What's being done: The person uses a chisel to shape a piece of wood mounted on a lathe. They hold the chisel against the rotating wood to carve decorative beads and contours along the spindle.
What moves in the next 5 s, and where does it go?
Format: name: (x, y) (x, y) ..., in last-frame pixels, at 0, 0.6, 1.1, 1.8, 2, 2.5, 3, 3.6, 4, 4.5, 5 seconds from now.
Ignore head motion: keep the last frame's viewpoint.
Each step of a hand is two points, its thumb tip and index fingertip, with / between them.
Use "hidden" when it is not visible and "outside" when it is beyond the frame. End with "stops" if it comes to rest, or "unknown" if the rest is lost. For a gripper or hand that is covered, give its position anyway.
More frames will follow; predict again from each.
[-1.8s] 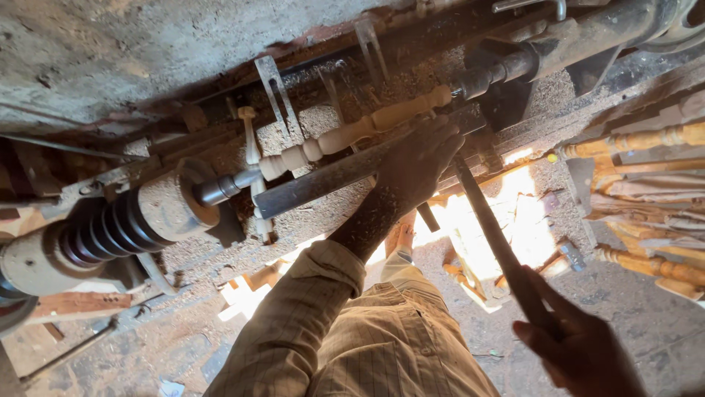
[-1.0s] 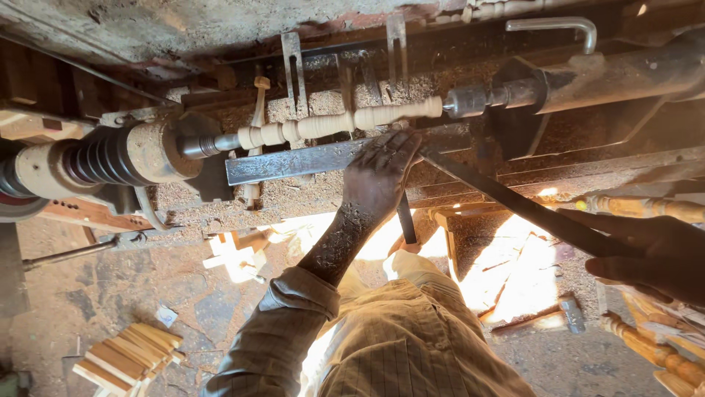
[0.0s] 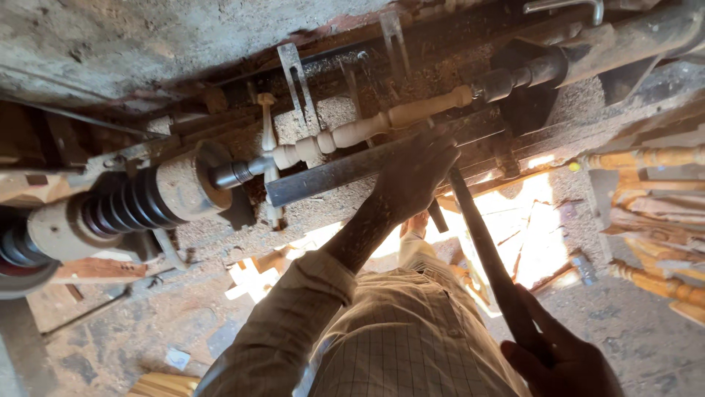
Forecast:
long narrow metal chisel: (485, 245) (535, 182) (527, 206) (467, 255) (470, 255) (526, 208) (528, 204) (493, 239) (521, 213) (541, 178) (524, 217)
left hand: (448, 166)/(454, 152) (425, 144)/(442, 130) (425, 154)/(441, 138) (424, 161)/(453, 141) (441, 158)/(451, 147) (431, 144)/(447, 136) (452, 141)/(460, 130) (442, 157)/(452, 147) (436, 151)/(452, 138) (433, 137)/(434, 126) (466, 145)/(476, 130)
right hand: (506, 345)/(528, 296) (605, 239)/(584, 200) (593, 276)/(578, 232) (473, 346)/(500, 300) (479, 342)/(504, 297) (591, 279)/(584, 236) (593, 276)/(586, 236) (522, 328)/(531, 274) (582, 288)/(576, 246) (610, 225)/(585, 187) (574, 304)/(577, 259)

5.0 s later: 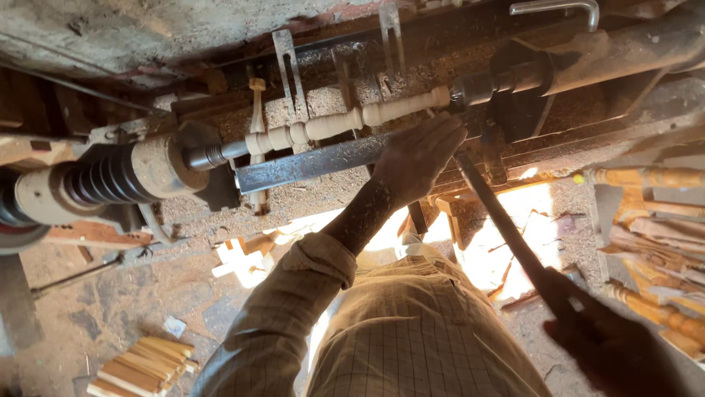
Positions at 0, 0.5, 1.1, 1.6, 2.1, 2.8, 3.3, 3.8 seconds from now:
long narrow metal chisel: (504, 224) (456, 248) (472, 244) (505, 232) (502, 233) (480, 245) (554, 205) (492, 229)
left hand: (453, 145)/(463, 131) (451, 150)/(469, 138) (446, 150)/(464, 134) (444, 142)/(461, 128) (447, 149)/(460, 128) (445, 145)/(462, 128) (441, 135)/(458, 118) (453, 144)/(461, 132)
right hand: (544, 317)/(556, 273) (452, 339)/(490, 301) (474, 336)/(504, 295) (532, 323)/(544, 281) (527, 319)/(540, 278) (497, 329)/(516, 285) (610, 267)/(601, 228) (531, 321)/(540, 272)

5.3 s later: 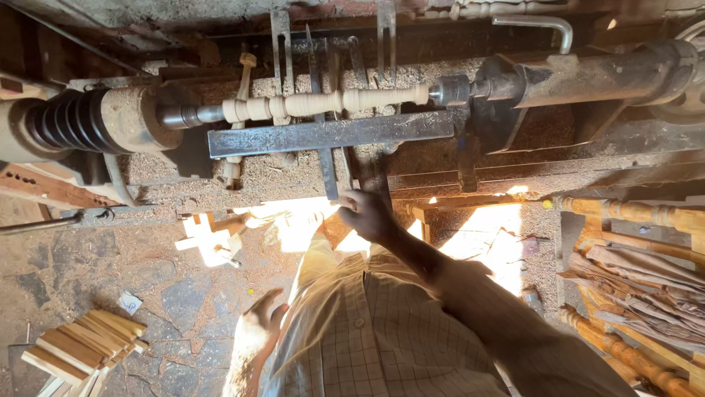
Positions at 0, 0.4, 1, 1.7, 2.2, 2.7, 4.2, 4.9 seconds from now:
long narrow metal chisel: (322, 124) (308, 91) stops
wide flat chisel with blue collar: (465, 152) (461, 146) (406, 256) (224, 226) (241, 233) (236, 220) (207, 209) (229, 202)
left hand: (288, 301)/(281, 286) (282, 295)/(279, 286) (268, 263)/(266, 253) (277, 181)/(296, 164) (299, 193)/(310, 175) (282, 182)/(297, 168) (279, 173)/(290, 157) (293, 169)/(298, 151)
right hand: (341, 207)/(338, 199) (450, 166)/(469, 148) (425, 300)/(433, 284) (289, 272)/(317, 218) (330, 249)/(312, 240) (298, 252)/(319, 211) (281, 263)/(308, 218) (306, 245)/(323, 203)

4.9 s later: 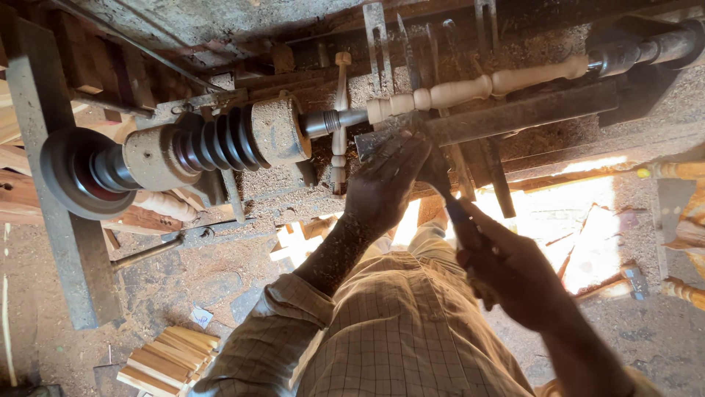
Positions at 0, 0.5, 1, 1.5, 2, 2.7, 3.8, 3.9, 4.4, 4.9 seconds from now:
wide flat chisel with blue collar: (453, 205) (496, 180) (432, 206) (434, 207) (478, 193) (492, 181) (438, 211) (445, 209) (478, 199) (505, 175)
left hand: (413, 167)/(425, 147) (428, 167)/(437, 141) (409, 178)/(419, 147) (409, 177)/(417, 147) (424, 164)/(431, 142) (437, 163)/(432, 139) (417, 172)/(428, 149) (419, 165)/(431, 146) (429, 164)/(438, 139) (442, 165)/(441, 132)
right hand: (462, 244)/(457, 198) (530, 209)/(499, 177) (430, 246)/(439, 202) (430, 245)/(439, 200) (506, 242)/(485, 192) (526, 218)/(496, 172) (436, 252)/(445, 202) (446, 255)/(452, 206) (491, 247)/(484, 193) (543, 215)/(507, 161)

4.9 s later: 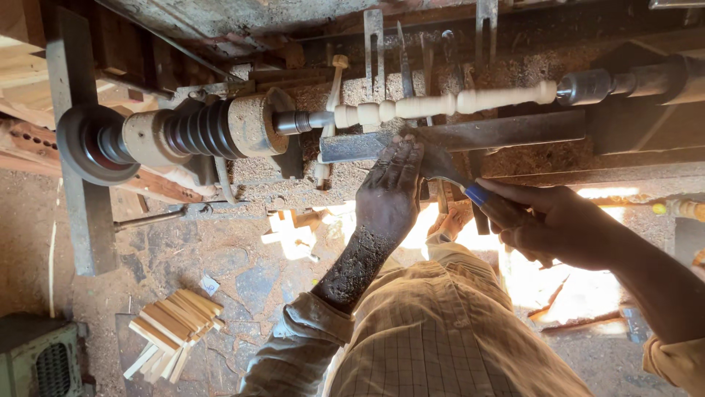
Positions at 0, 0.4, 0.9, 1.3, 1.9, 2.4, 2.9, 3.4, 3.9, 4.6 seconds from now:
wide flat chisel with blue collar: (475, 193) (441, 212) (436, 218) (428, 217) (390, 210) (413, 216) (407, 216) (376, 208) (445, 216) (421, 210)
left hand: (416, 175)/(415, 143) (408, 176)/(412, 150) (423, 178)/(435, 153) (422, 178)/(433, 153) (405, 164)/(423, 151) (402, 170)/(425, 155) (409, 172)/(424, 151) (404, 176)/(412, 153) (434, 179)/(442, 150) (421, 173)/(433, 150)
right hand: (506, 238)/(484, 179) (445, 261)/(448, 203) (417, 262)/(437, 214) (400, 260)/(426, 208) (346, 248)/(395, 196) (372, 259)/(417, 207) (370, 264)/(413, 199) (327, 249)/(375, 193) (430, 277)/(453, 203) (390, 265)/(432, 197)

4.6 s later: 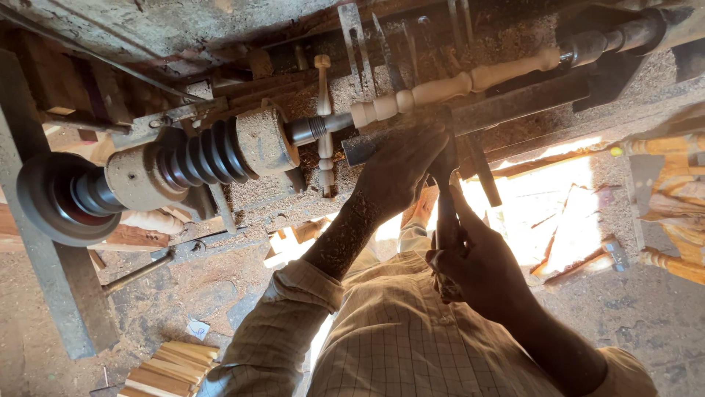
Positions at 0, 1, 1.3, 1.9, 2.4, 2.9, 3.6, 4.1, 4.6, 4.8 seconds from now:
wide flat chisel with blue collar: (445, 196) (434, 197) (457, 190) (469, 188) (474, 185) (482, 183) (487, 190) (519, 176) (545, 151) (551, 139)
left hand: (431, 161)/(444, 135) (417, 154)/(437, 138) (422, 150)/(443, 127) (427, 155)/(442, 125) (434, 150)/(448, 124) (440, 154)/(452, 125) (434, 157)/(455, 132) (458, 159)/(473, 127) (477, 152)/(482, 117) (480, 155)/(485, 115)
right hand: (432, 257)/(453, 182) (417, 254)/(441, 180) (461, 248)/(465, 171) (482, 243)/(469, 166) (492, 239)/(473, 161) (500, 239)/(480, 159) (505, 241)/(492, 181) (539, 217)/(533, 177) (574, 179)/(558, 146) (580, 163)/(561, 133)

